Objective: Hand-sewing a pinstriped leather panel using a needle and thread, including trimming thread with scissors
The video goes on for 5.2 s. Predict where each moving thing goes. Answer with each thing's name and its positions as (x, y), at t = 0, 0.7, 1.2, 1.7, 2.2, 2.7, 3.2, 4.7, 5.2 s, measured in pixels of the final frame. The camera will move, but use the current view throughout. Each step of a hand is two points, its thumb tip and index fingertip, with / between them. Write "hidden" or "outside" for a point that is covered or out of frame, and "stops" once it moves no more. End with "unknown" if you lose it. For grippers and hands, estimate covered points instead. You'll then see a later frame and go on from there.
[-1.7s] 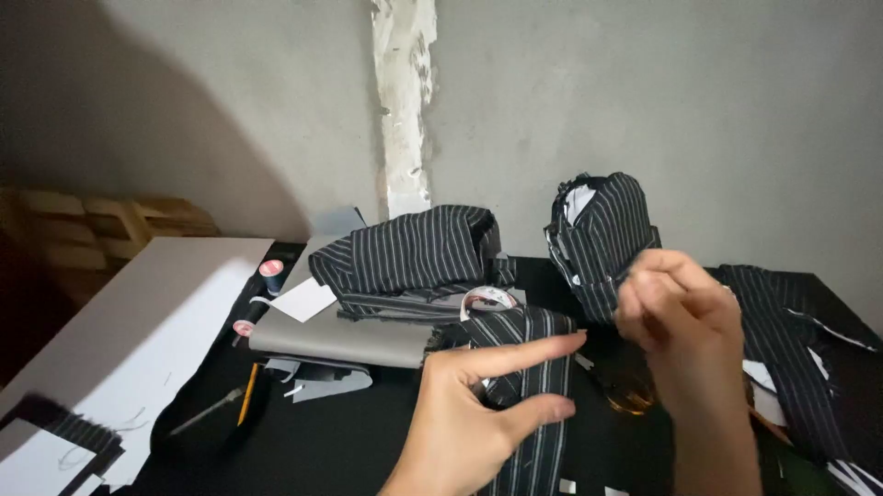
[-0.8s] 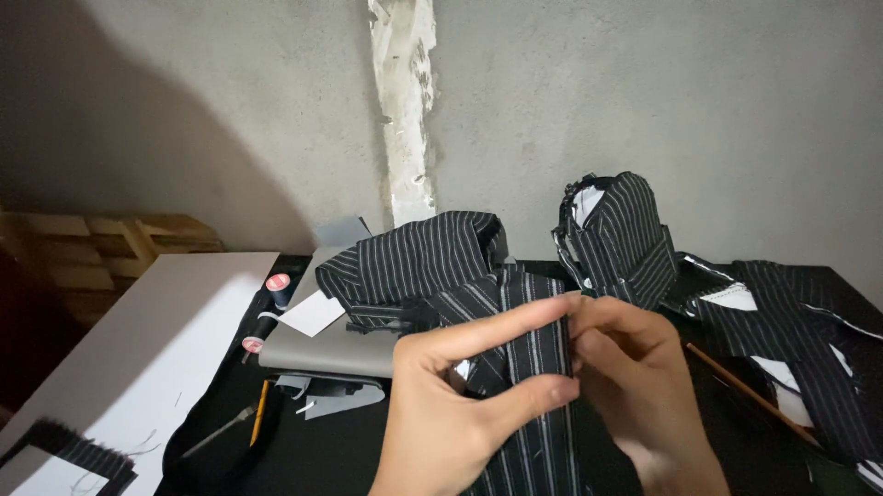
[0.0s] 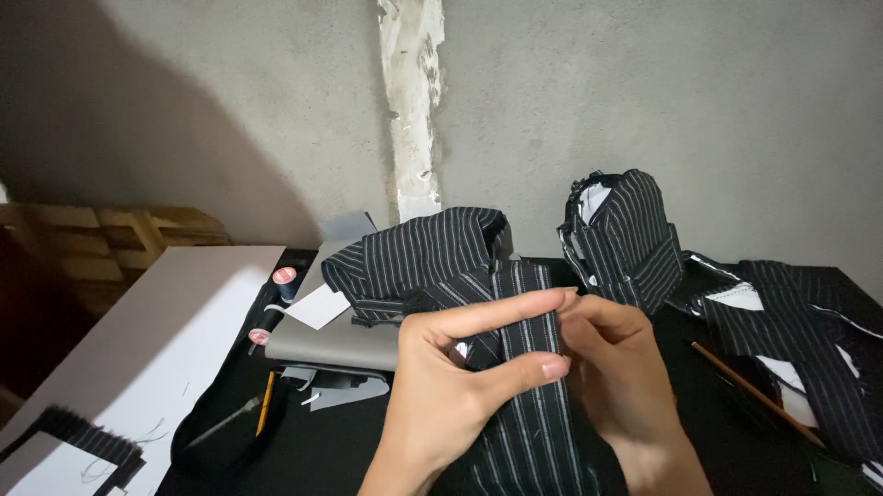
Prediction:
black pinstriped fabric panel: (527, 342) (526, 335) (525, 333) (525, 336) (530, 336) (524, 334) (527, 335) (495, 316) (393, 319)
left hand: (570, 362)/(563, 297) (567, 357)/(559, 295) (567, 357)/(558, 293) (568, 359)/(561, 289) (569, 361)/(567, 297) (567, 363)/(562, 290) (572, 358)/(565, 293) (521, 321)/(522, 275) (404, 276)/(384, 231)
right hand: (569, 320)/(547, 318) (563, 320)/(555, 343) (558, 319)/(543, 337) (562, 314)/(546, 338) (563, 318)/(543, 336) (562, 317)/(530, 327) (546, 325)/(538, 338) (754, 282)/(749, 306) unknown

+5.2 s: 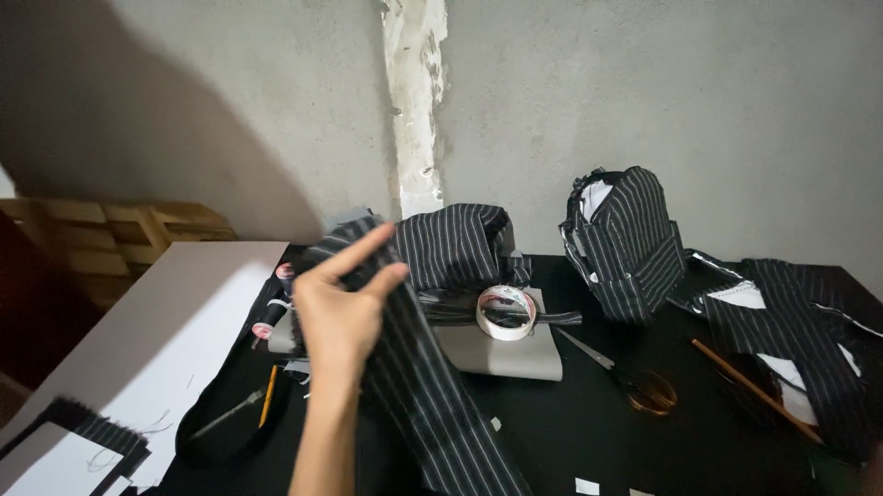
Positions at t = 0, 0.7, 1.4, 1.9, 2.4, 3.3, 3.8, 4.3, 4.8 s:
black pinstriped fabric panel: (393, 310) (494, 308) (505, 323) (508, 322) (511, 323) (499, 310) (500, 312) (497, 310) (513, 319)
sewing needle with thread: hidden hidden (549, 329) (548, 345) (548, 332) (512, 378) (516, 376) (507, 382) (548, 346)
left hand: (404, 267)/(384, 223) (524, 321)/(517, 261) (542, 342)/(543, 266) (543, 340)/(544, 264) (546, 341)/(547, 267) (537, 326)/(527, 254) (539, 330)/(528, 252) (535, 324)/(525, 251) (550, 332)/(542, 261)

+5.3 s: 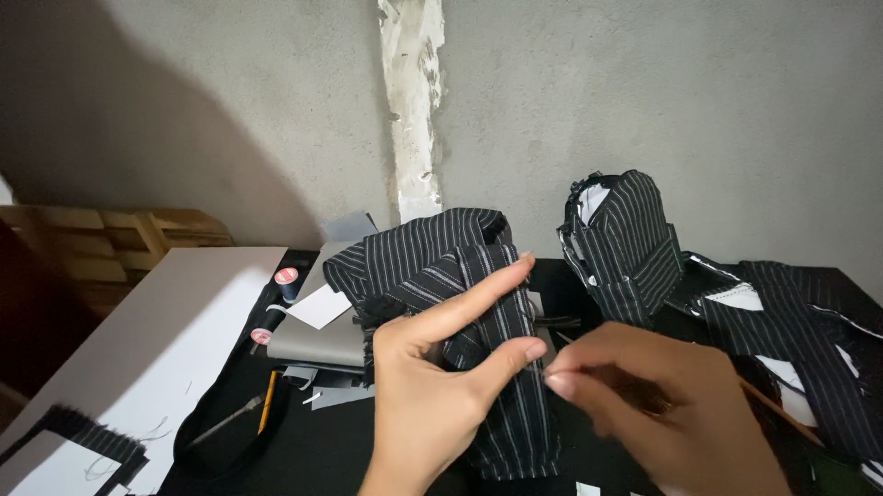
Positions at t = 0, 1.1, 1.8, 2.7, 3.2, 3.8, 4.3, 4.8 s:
black pinstriped fabric panel: (502, 325) (515, 336) (515, 336) (520, 340) (520, 327) (537, 346) (561, 374) (531, 344)
sewing needle with thread: (541, 372) (553, 346) (552, 343) (557, 345) (565, 353) (574, 363) hidden hidden
left hand: (544, 339)/(527, 265) (554, 346)/(548, 278) (556, 348)/(550, 280) (560, 349)/(553, 281) (550, 351)/(592, 311) (578, 360)/(573, 287) (603, 383)/(613, 316) (576, 378)/(567, 285)
right hand: (556, 377)/(551, 382) (573, 370)/(561, 373) (574, 367)/(561, 371) (575, 372)/(562, 376) (585, 367)/(589, 389) (592, 395)/(578, 357) (593, 349)/(589, 348) (607, 329)/(579, 320)

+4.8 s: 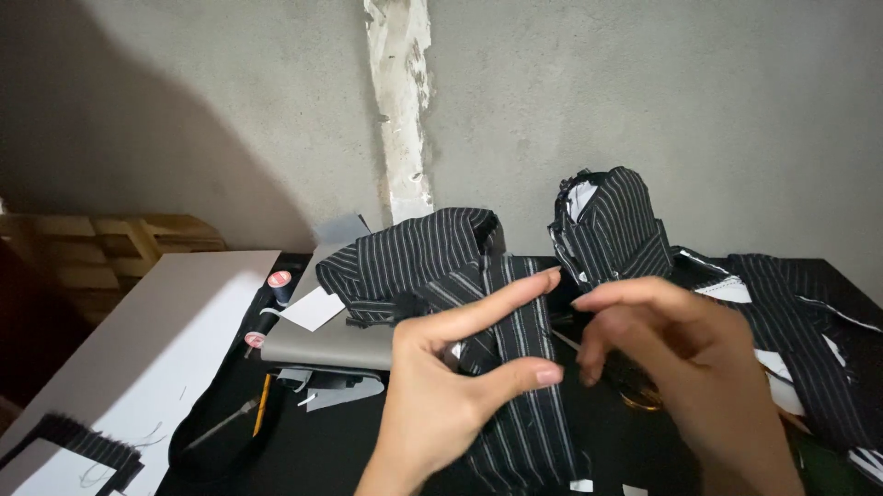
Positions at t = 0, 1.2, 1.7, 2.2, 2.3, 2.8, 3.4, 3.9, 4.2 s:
black pinstriped fabric panel: (519, 338) (519, 338) (514, 337) (483, 328) (485, 329) (495, 340) (511, 347) (509, 343) (509, 336)
sewing needle with thread: hidden hidden (604, 322) (596, 329) (594, 331) (584, 340) (551, 333) (537, 338) (529, 340)
left hand: (562, 369)/(552, 279) (557, 380)/(548, 276) (546, 382)/(537, 271) (520, 372)/(507, 263) (517, 374)/(509, 265) (525, 391)/(521, 273) (543, 401)/(542, 289) (542, 397)/(539, 293) (550, 371)/(546, 282)
right hand: (594, 322)/(568, 314) (661, 331)/(638, 299) (640, 332)/(612, 319) (754, 344)/(730, 321) (756, 347)/(741, 322) (607, 341)/(596, 321) (577, 333)/(580, 316) (584, 343)/(567, 318) (555, 347)/(543, 324)

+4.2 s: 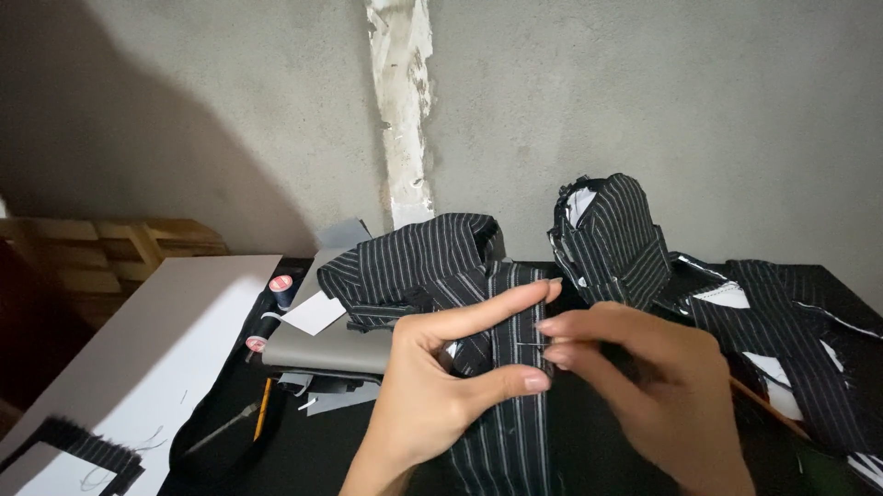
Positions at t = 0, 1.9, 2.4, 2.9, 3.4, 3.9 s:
black pinstriped fabric panel: (510, 342) (461, 314) (384, 295) (398, 313) (449, 353) (439, 355)
left hand: (551, 377)/(547, 289) (497, 335)/(485, 255) (414, 304)/(389, 231) (430, 350)/(414, 259) (474, 405)/(480, 306) (460, 413)/(471, 310)

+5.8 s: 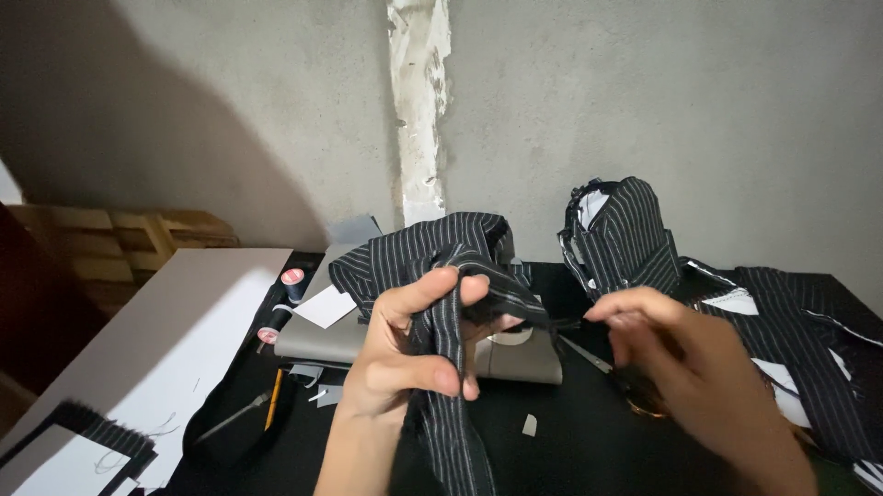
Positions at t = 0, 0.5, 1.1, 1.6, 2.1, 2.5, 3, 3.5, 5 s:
black pinstriped fabric panel: (439, 335) (478, 346) (479, 338) (455, 327) (432, 317) (455, 326) (473, 332) (474, 329) (405, 313)
sewing needle with thread: hidden (539, 406) hidden hidden hidden hidden hidden (569, 417) (537, 393)
left hand: (457, 381)/(453, 276) (493, 400)/(506, 303) (504, 384)/(513, 295) (476, 370)/(479, 280) (449, 356)/(442, 264) (476, 372)/(478, 281) (494, 374)/(504, 294) (493, 369)/(502, 288) (424, 345)/(388, 265)
right hand: (624, 329)/(588, 321) (547, 405)/(515, 315) (619, 399)/(555, 306) (687, 347)/(717, 447) (700, 438)/(660, 444) (631, 433)/(584, 322) (662, 442)/(603, 380) (589, 419)/(541, 332) (544, 395)/(511, 328)

